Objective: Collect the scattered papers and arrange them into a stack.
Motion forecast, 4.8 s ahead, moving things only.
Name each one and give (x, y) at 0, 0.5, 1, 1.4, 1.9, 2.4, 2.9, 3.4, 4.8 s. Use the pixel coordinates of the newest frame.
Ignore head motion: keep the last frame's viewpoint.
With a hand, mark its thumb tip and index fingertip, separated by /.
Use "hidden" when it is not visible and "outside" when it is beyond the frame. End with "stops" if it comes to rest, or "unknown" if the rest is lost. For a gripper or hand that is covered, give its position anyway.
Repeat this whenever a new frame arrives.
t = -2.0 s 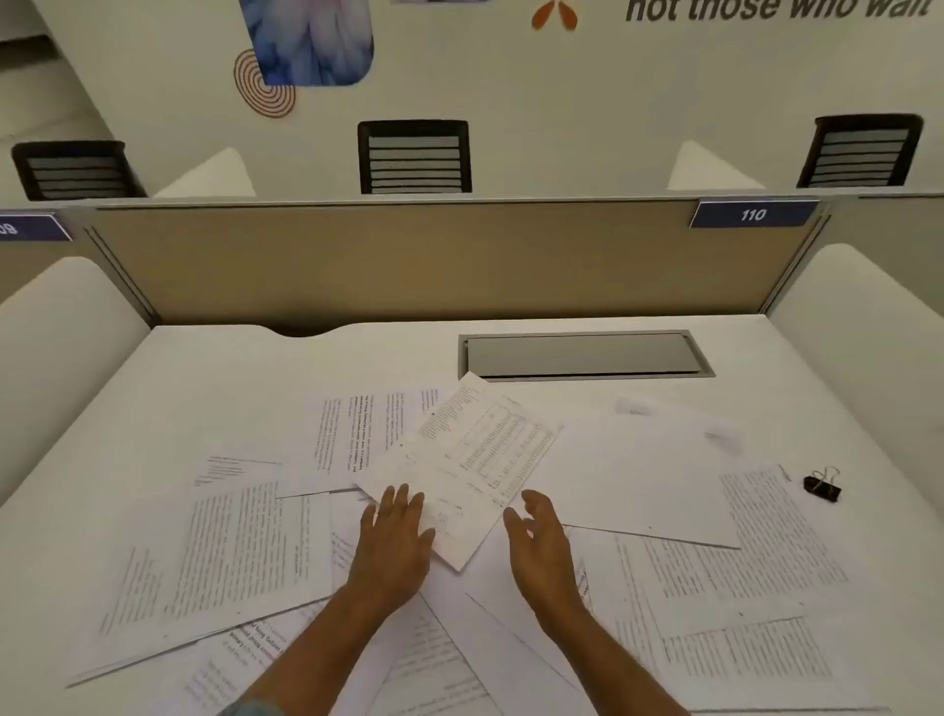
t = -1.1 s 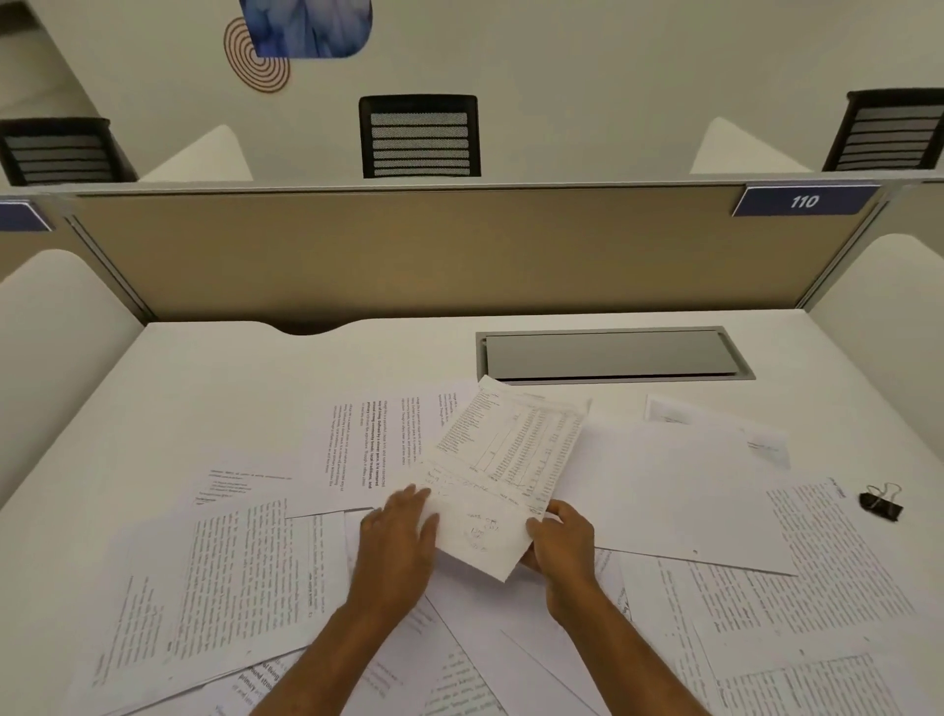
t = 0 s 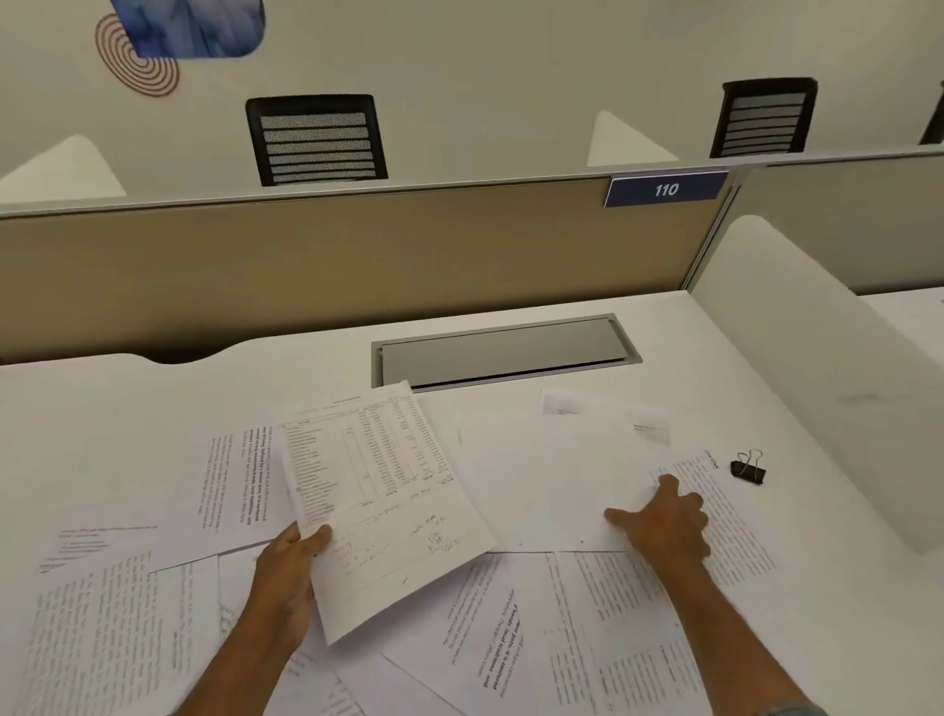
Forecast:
sheet with table and handwriting: (376, 505) (342, 547) (383, 583) (359, 677) hidden hidden hidden hidden hidden
blank hole-punched sheet: (561, 480) (565, 475) (502, 488) (422, 554) (413, 551) (434, 537) (464, 566) (413, 612) hidden
densely printed hole-punched sheet: (686, 534) (686, 534) (686, 534) (686, 534) (686, 534) (686, 534) (681, 546) (704, 512) (413, 630)
left hand: (330, 531)/(324, 507) (290, 574)/(292, 553) (322, 603)/(328, 575) (327, 614)/(342, 604) (346, 609)/(343, 575) (383, 600)/(375, 568) (410, 631)/(397, 599) (357, 693)/(342, 659) (379, 702)/(352, 661)
right hand: (605, 514)/(663, 487) (649, 519)/(653, 514) (524, 582)/(536, 557) (424, 664)/(440, 643) (658, 609)/(680, 615) (725, 581)/(794, 558) (764, 561)/(776, 575) (757, 595)/(761, 583) (628, 591)/(630, 543)

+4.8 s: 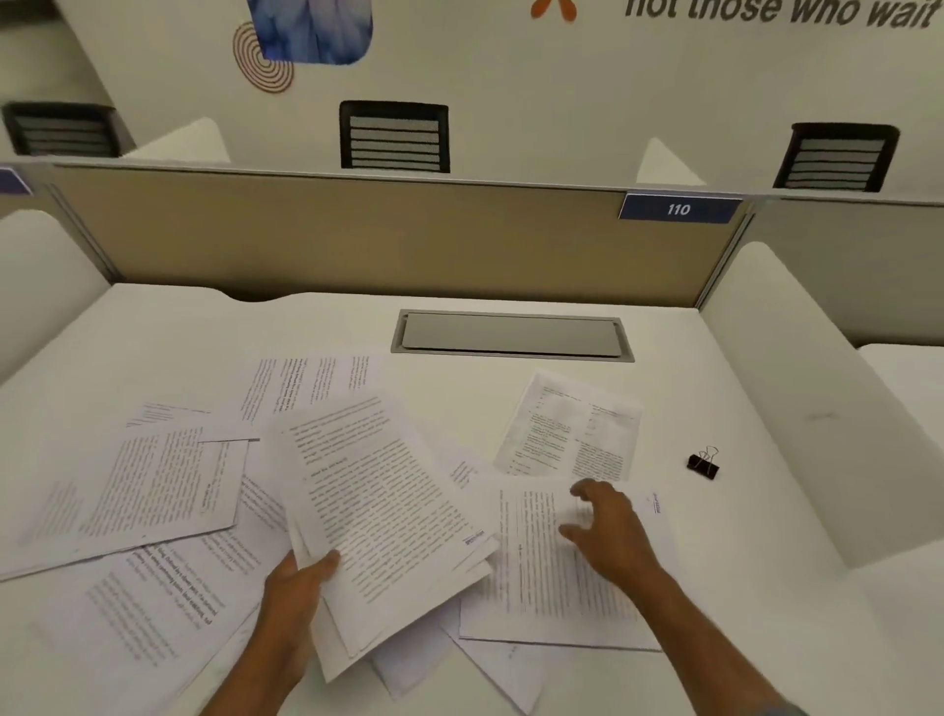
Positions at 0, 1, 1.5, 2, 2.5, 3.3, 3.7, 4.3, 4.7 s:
densely printed hole-punched sheet: (376, 514) (360, 534) (325, 544) hidden hidden hidden hidden hidden hidden
printed sheet with headings: (568, 561) (571, 556) (598, 509) (448, 521) (417, 522) (394, 509) (384, 506) (361, 533) hidden
two-column printed sheet: (569, 443) (569, 443) (569, 443) (569, 443) (569, 443) (569, 443) (591, 438) (460, 463) (389, 537)
left hand: (339, 553)/(327, 525) (316, 579)/(306, 550) (286, 601)/(280, 574) (367, 554)/(376, 545) (362, 548)/(362, 529) (347, 531)/(339, 510) (337, 532)/(330, 511) (334, 556)/(337, 536) (329, 547)/(337, 534)
right hand: (558, 528)/(571, 494) (577, 531)/(583, 489) (639, 487)/(635, 486) (495, 514)/(492, 513) (574, 484)/(611, 469) (598, 485)/(625, 473) (644, 452)/(637, 454) (512, 452)/(509, 449) (445, 509)/(439, 511)

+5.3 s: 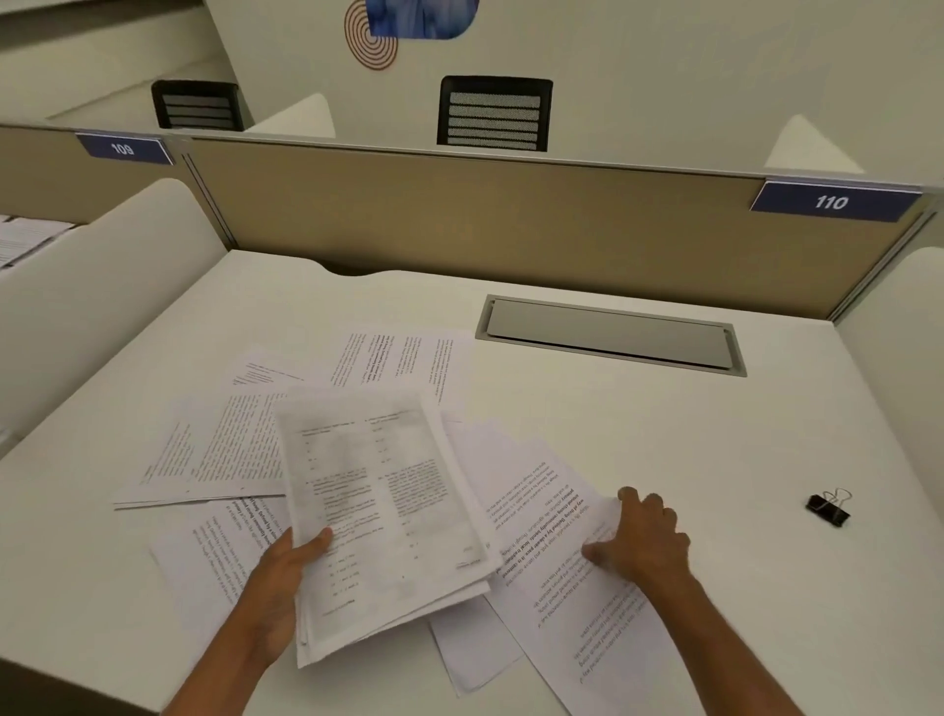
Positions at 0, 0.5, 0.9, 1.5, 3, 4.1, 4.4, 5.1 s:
two-column printed sheet: (383, 514) (362, 534) (338, 553) (293, 581) hidden hidden hidden hidden
sheet with bold paragraph: (568, 568) (568, 572) (582, 525) (361, 549) (267, 576) hidden hidden hidden
blank white sheet: (472, 613) (472, 613) (472, 613) (472, 613) (475, 501) (207, 554) (161, 538) (173, 488)
left hand: (336, 536)/(339, 512) (309, 559)/(311, 533) (287, 578)/(291, 552) (293, 551)/(310, 541) (238, 596)/(248, 576) (171, 569)/(181, 552) (123, 563)/(131, 550) (144, 509)/(151, 501)
right hand: (580, 547)/(622, 497) (597, 546)/(618, 521) (641, 505)/(641, 501) (455, 518)/(450, 518) (544, 512)/(544, 507) (410, 524)/(409, 525) (373, 511)/(375, 508) (308, 458)/(321, 465)

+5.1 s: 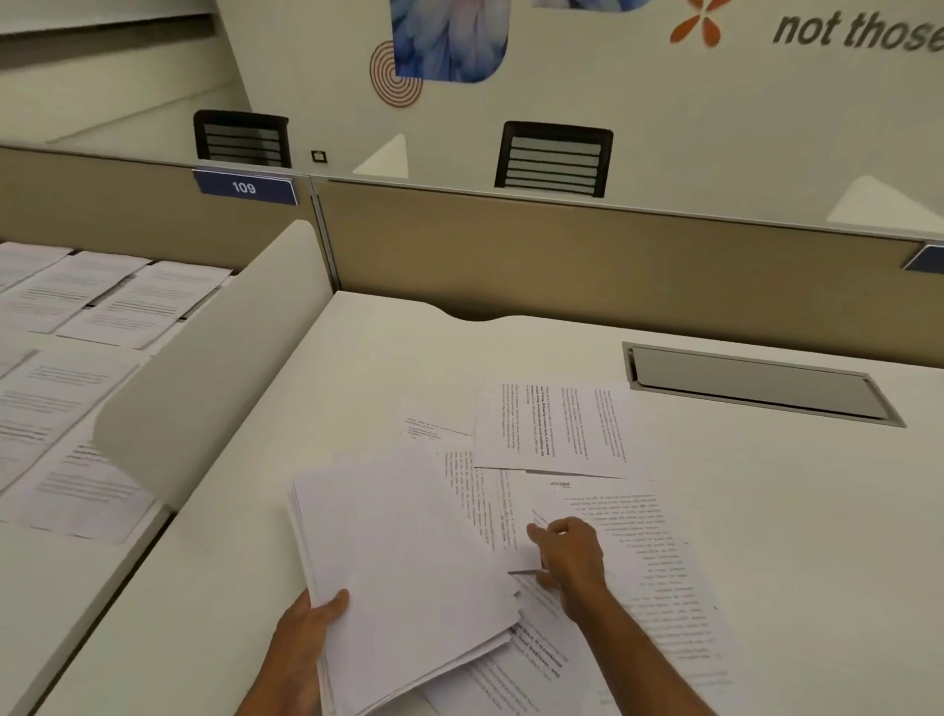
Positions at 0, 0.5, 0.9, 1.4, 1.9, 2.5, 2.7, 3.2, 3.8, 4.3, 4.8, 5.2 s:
blank white sheet: (401, 573) (404, 572) (403, 573) (299, 584) (409, 572) hidden hidden hidden hidden hidden hidden hidden
densely printed sheet with logo: (472, 502) (472, 502) (468, 495) (503, 508) (567, 539) (523, 543) (506, 552) (482, 554) (437, 482) (454, 481) (442, 498) (427, 509)
sheet with bold paragraph: (558, 428) (558, 428) (558, 428) (558, 428) (558, 428) (558, 428) (558, 428) (558, 428) (558, 428) (596, 406) (607, 404) (643, 417)
left hand: (343, 595)/(336, 582) (346, 597)/(335, 589) (346, 597)/(337, 587) (237, 631)/(230, 620) (368, 608)/(359, 590) (437, 569)/(436, 560) (422, 560)/(437, 563) (414, 576)/(407, 565) (383, 519)/(374, 509) (392, 515)/(385, 506) (384, 531)/(373, 525) (376, 548)/(352, 535)
right hand: (532, 530)/(546, 538) (507, 526)/(530, 537) (500, 516)/(511, 528) (582, 556)/(575, 550) (593, 623)/(593, 615) (508, 627)/(515, 615) (495, 638)/(503, 622) (587, 578)/(610, 614) (628, 454)/(676, 450) (628, 452)/(667, 448) (673, 442)/(678, 440) (734, 442)/(739, 439)

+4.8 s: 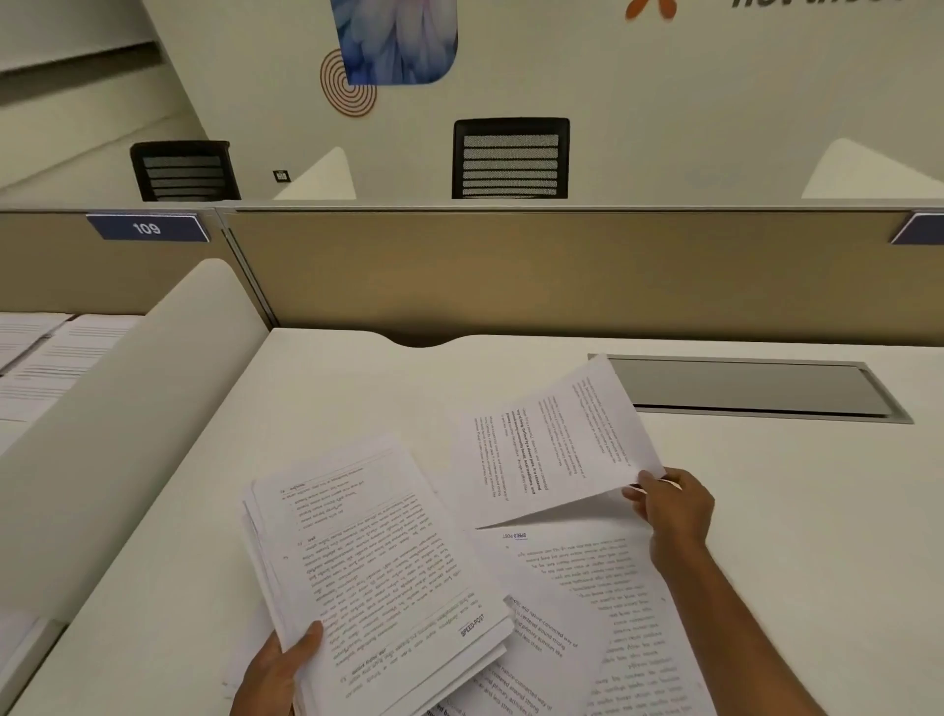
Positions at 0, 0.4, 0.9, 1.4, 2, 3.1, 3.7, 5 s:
densely printed sheet with logo: (376, 576) (357, 591) (382, 598) (363, 619) hidden hidden hidden hidden
sheet with bold paragraph: (558, 446) (587, 468) (520, 594) (476, 631) (427, 641) (304, 651) (325, 679) (325, 679)
sheet with bold paragraph: (524, 650) (524, 650) (524, 650) (524, 650) (524, 650) (524, 650) (524, 650) outside
left hand: (314, 620)/(307, 608) (301, 646)/(280, 627) (352, 646)/(353, 624) (355, 686)/(361, 657) (326, 692)/(340, 665) (220, 713)/(225, 671) outside/(259, 694) outside/(267, 701)
right hand: (643, 476)/(649, 473) (708, 481)/(715, 476) (640, 516)/(634, 512) (546, 546)/(546, 544) (489, 587)/(486, 571) (518, 602)/(563, 557) (532, 672)/(580, 585) outside/(526, 698)

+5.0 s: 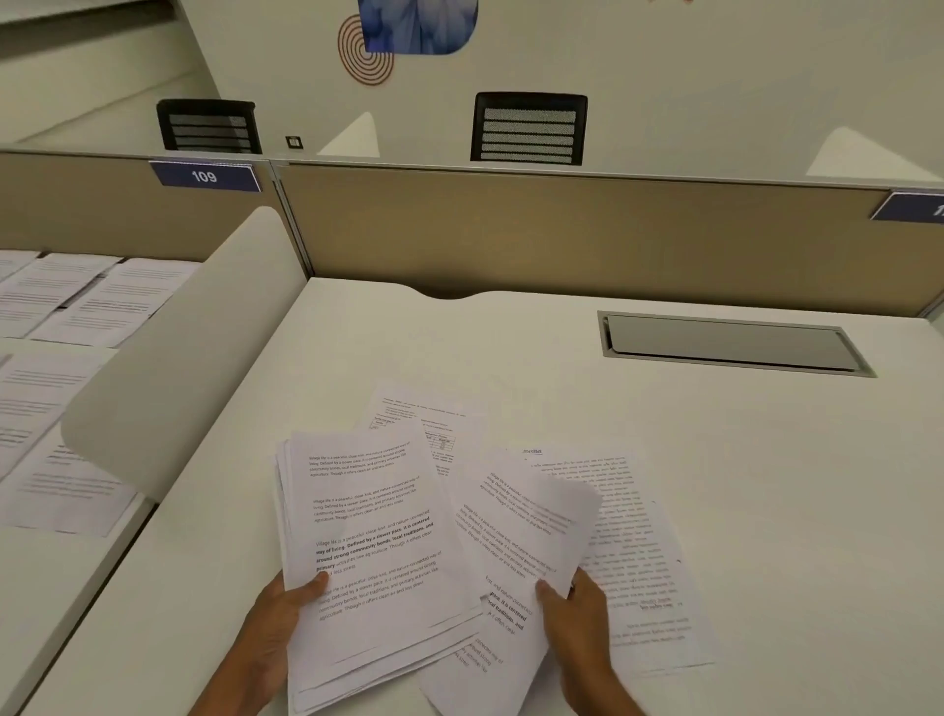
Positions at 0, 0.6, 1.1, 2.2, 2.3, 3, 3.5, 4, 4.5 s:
sheet with bold paragraph: (376, 549) (410, 543) hidden hidden hidden hidden hidden hidden hidden
sheet with bold paragraph: (509, 583) (602, 495) (481, 565) (465, 573) (464, 573) (437, 576) hidden hidden hidden
densely printed text sheet: (619, 558) (619, 558) (619, 558) (615, 566) (620, 565) (568, 521) (453, 566) (337, 493) (332, 466)
left hand: (331, 579)/(332, 559) (363, 573)/(365, 549) (408, 548)/(415, 543) (418, 577)/(418, 563) (420, 577)/(420, 563) (415, 569)/(419, 563) (416, 573)/(417, 558) (314, 519)/(324, 498) (319, 489)/(328, 474)
right hand: (540, 583)/(542, 561) (659, 481)/(658, 470) (537, 529)/(532, 522) (630, 569)/(673, 532) (652, 559)/(665, 542) (624, 533)/(621, 525) (518, 560)/(513, 560) (505, 468)/(513, 468) (462, 434)/(474, 450)

